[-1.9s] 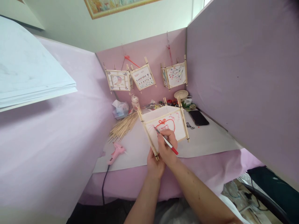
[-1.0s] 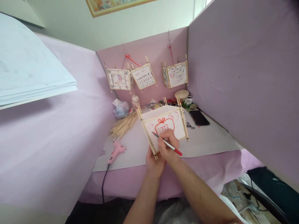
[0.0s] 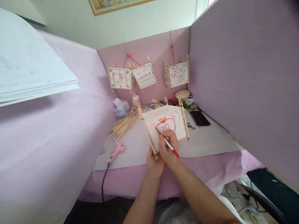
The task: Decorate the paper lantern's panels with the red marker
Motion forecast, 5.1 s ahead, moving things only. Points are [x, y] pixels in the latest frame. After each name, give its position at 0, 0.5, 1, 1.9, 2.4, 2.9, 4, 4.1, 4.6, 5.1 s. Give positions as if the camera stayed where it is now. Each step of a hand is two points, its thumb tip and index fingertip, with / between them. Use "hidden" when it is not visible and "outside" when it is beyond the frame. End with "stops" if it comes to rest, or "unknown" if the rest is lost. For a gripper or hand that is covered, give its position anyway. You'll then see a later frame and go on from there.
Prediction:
red marker: [168, 142] [166, 142] [165, 145] [166, 145] [167, 144] [170, 145] [169, 137] [168, 136] [166, 136] [165, 136]
right hand: [161, 137]/[162, 136] [160, 137]/[161, 134] [160, 140]/[160, 143] [159, 140]/[160, 143] [160, 138]/[161, 140] [163, 139]/[163, 141] [160, 132]/[161, 131] [159, 131]/[160, 132] [157, 132]/[158, 131] [157, 132]/[157, 133]

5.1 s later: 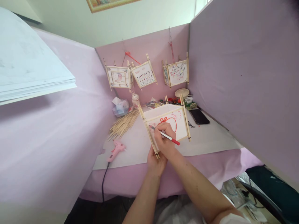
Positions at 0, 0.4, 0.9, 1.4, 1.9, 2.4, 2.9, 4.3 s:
right hand: [156, 130]/[157, 132] [157, 130]/[158, 131] [157, 131]/[158, 133] [159, 132]/[160, 134] [161, 134]/[162, 136] [159, 134]/[160, 137] stops

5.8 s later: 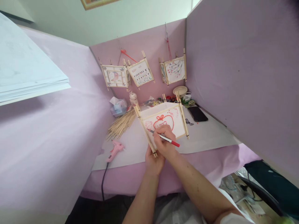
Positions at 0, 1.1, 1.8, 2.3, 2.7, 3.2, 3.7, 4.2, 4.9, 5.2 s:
red marker: [164, 138] [164, 138] [170, 134] [171, 135] stops
left hand: [152, 143]/[157, 135] [152, 142]/[158, 134] [151, 142]/[156, 134] [153, 142]/[159, 135] [154, 142]/[161, 135] [156, 142]/[163, 136] stops
right hand: [156, 134]/[156, 135] [156, 134]/[157, 137] [160, 128]/[160, 125] [161, 129]/[161, 128] stops

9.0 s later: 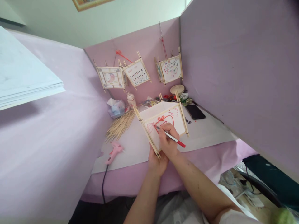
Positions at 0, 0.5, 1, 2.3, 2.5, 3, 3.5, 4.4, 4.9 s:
red marker: [171, 137] [170, 136] [169, 137] [169, 136] [169, 137] [175, 139] [194, 130] [169, 135] [168, 134]
left hand: [154, 142]/[161, 134] [154, 142]/[161, 134] [154, 142]/[161, 134] [154, 142]/[161, 135] [154, 142]/[161, 135] [153, 142]/[161, 134] [150, 142]/[155, 135] [154, 143]/[161, 136] [155, 142]/[161, 136]
right hand: [161, 131]/[161, 131] [160, 131]/[160, 132] [160, 131]/[161, 132] [160, 131]/[160, 132] [160, 131]/[160, 132] [166, 131]/[165, 130] [185, 122]/[184, 119] [159, 129]/[161, 129] [158, 128]/[159, 127]

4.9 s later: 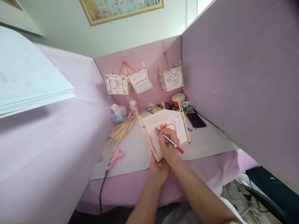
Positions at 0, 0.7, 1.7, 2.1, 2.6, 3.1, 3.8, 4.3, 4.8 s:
paper lantern with red drawing: [164, 131] [164, 131] [164, 131] [164, 131] [164, 131] [164, 131] [162, 131] [163, 129] [155, 120]
red marker: [170, 141] [171, 141] [174, 142] [173, 141] [173, 141] [173, 140] [185, 143] [192, 136] [177, 124]
left hand: [156, 149]/[163, 143] [156, 149]/[163, 143] [156, 149]/[162, 142] [156, 149]/[162, 142] [156, 149]/[162, 142] [156, 149]/[162, 141] [152, 148]/[161, 141] [151, 145]/[157, 138] [148, 133]/[155, 131]
right hand: [160, 135]/[162, 134] [161, 135]/[162, 134] [164, 135]/[165, 136] [162, 134]/[164, 133] [164, 134]/[165, 133] [164, 134]/[165, 133] [175, 134]/[174, 130] [187, 129]/[185, 127] [173, 119]/[172, 116]

